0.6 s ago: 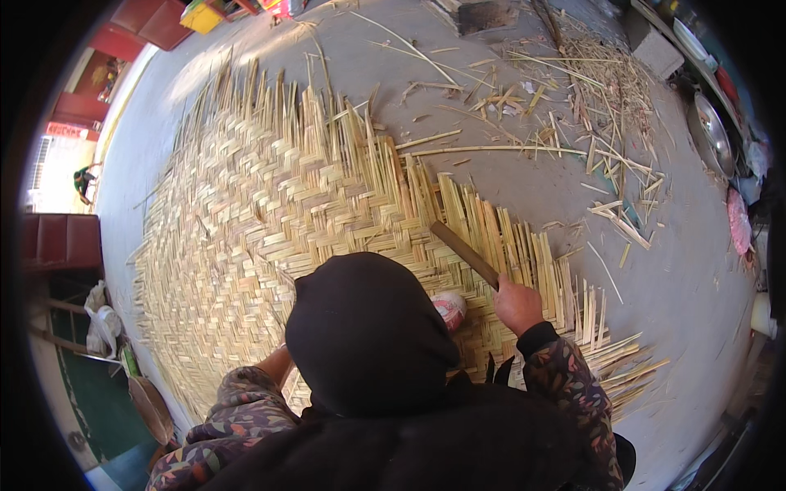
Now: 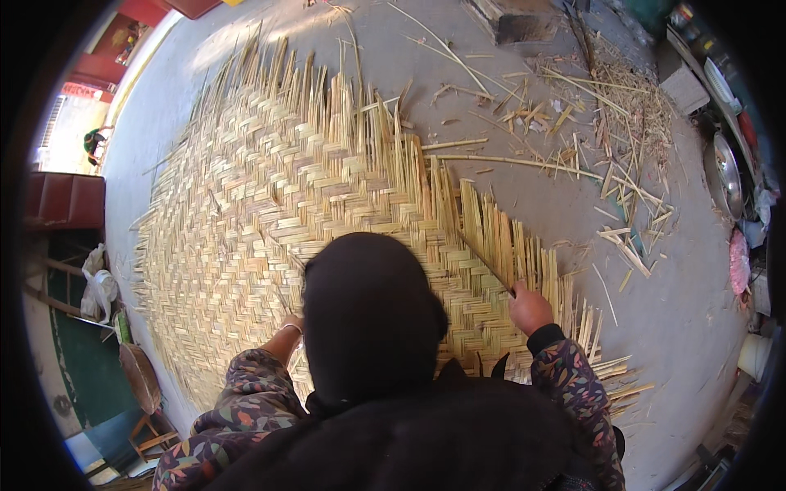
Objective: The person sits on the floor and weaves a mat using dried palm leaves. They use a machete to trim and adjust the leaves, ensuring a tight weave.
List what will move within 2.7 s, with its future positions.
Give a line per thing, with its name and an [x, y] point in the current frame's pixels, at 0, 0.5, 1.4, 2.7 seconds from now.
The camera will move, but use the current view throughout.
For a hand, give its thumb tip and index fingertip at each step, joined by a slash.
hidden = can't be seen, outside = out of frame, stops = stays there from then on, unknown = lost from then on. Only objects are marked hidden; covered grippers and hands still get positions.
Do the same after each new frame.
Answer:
broad-bladed machete: [486, 265] [489, 262] [493, 264] [477, 225]
left hand: [319, 317]/[300, 323] [321, 313]/[302, 320] [317, 306]/[305, 302] [392, 287]/[401, 263]
right hand: [512, 298]/[516, 294] [516, 296]/[518, 289] [519, 297]/[523, 295] [438, 234]/[435, 233]

